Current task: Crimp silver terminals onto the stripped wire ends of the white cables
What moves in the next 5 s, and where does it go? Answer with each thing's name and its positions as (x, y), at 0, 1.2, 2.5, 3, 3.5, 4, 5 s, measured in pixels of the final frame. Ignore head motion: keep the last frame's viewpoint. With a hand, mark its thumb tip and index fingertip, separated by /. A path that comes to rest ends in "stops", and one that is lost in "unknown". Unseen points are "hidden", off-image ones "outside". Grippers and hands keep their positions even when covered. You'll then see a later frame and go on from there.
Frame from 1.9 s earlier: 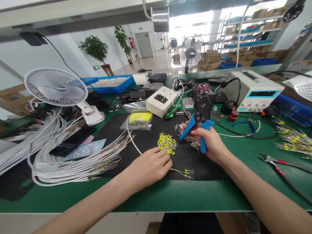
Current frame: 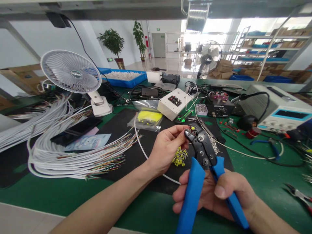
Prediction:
blue-handled crimping tool: (207, 159) (207, 161) (205, 152) stops
left hand: (191, 133)/(192, 131) (189, 133)/(191, 131) (184, 128)/(185, 130) (184, 139)/(185, 141) (184, 139)/(186, 142) (183, 140)/(183, 143) (182, 141)/(184, 144)
right hand: (222, 197)/(182, 182) (219, 193)/(196, 199) (220, 160)/(211, 141) (217, 157)/(210, 142) stops

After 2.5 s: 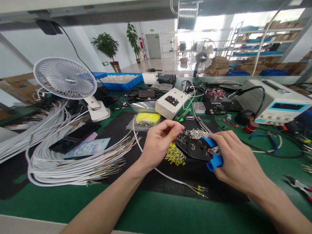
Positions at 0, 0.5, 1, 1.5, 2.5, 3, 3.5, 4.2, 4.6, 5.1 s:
blue-handled crimping tool: (204, 150) (202, 148) (202, 148) (202, 148) (202, 149) (210, 139) (223, 130) (209, 140) (202, 147) (201, 150)
white cable with yellow terminals: (155, 169) (155, 169) (155, 169) (155, 169) (155, 169) (155, 169) (155, 160) (138, 145) (136, 143) (139, 144)
yellow-sleeved silver terminal: hidden hidden hidden hidden hidden hidden (212, 103) (194, 114) (185, 122) hidden
left hand: (180, 127)/(183, 129) (182, 138)/(183, 140) (182, 138)/(184, 141) (181, 139)/(182, 142) (180, 141)/(182, 143) (188, 149)/(185, 145) (195, 179)/(195, 181) (178, 126)/(177, 123) (176, 130)/(177, 128) (178, 131)/(180, 128)
right hand: (219, 156)/(209, 139) (216, 154)/(209, 139) (217, 154)/(209, 139) (215, 154)/(209, 138) (216, 154)/(210, 139) (211, 148)/(211, 137) (213, 138)/(219, 146) (203, 157)/(201, 154) (197, 164)/(195, 162) (200, 161)/(206, 160)

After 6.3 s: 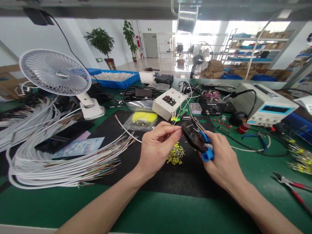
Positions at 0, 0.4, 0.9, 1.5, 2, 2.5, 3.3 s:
blue-handled crimping tool: (202, 143) (202, 143) (204, 144) (204, 142) (205, 143) (210, 147) (237, 197)
white cable with yellow terminals: (140, 142) (140, 144) (139, 146) (140, 149) (139, 149) (137, 149) hidden
left hand: (182, 134)/(184, 130) (182, 135)/(184, 131) (184, 138)/(186, 134) (184, 139)/(187, 135) (183, 140)/(185, 136) (178, 137)/(179, 135) unknown
right hand: (207, 155)/(202, 134) (205, 153)/(202, 137) (204, 153)/(201, 139) (204, 149)/(202, 144) (201, 152)/(201, 132) (208, 159)/(205, 138) outside/(242, 200)

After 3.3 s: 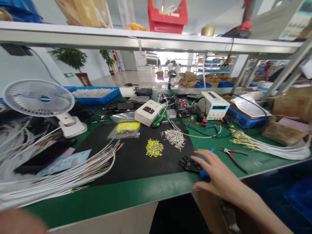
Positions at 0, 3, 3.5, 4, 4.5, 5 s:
white cable with stripped ends: hidden hidden hidden (3, 224) (117, 233) outside
red-handled wire cutters: (233, 154) (233, 154) (233, 154) (233, 154) (231, 153) (289, 203)

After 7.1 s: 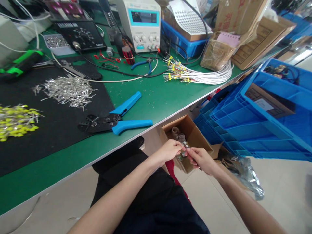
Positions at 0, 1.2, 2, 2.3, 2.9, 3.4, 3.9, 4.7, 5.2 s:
blue-handled crimping tool: (114, 122) (114, 122) (115, 126) (107, 124) outside outside outside outside hidden
red-handled wire cutters: (190, 154) (168, 90) (173, 93) stops
right hand: (188, 149)/(187, 157) (152, 95)/(160, 87) (125, 134)/(110, 113) (118, 134)/(108, 107) unknown

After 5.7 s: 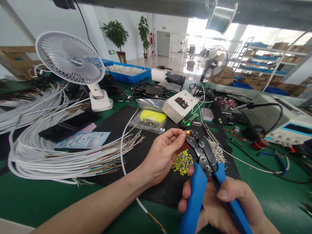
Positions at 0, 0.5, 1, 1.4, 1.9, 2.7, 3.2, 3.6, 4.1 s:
blue-handled crimping tool: (209, 164) (207, 166) (207, 171) (207, 172) (210, 166) (208, 161) (206, 162) stops
yellow-sleeved silver terminal: (188, 133) (190, 136) (191, 138) (192, 138) hidden hidden hidden hidden hidden
left hand: (186, 137)/(185, 136) (188, 141)/(187, 138) (188, 142)/(187, 139) (190, 142)/(188, 139) (188, 138)/(188, 133) (189, 142)/(192, 144) (186, 147)/(189, 151) stops
right hand: (222, 197)/(192, 175) (220, 202)/(188, 178) (222, 206)/(190, 184) (220, 207)/(192, 190) (215, 182)/(205, 157) (221, 171)/(210, 149) stops

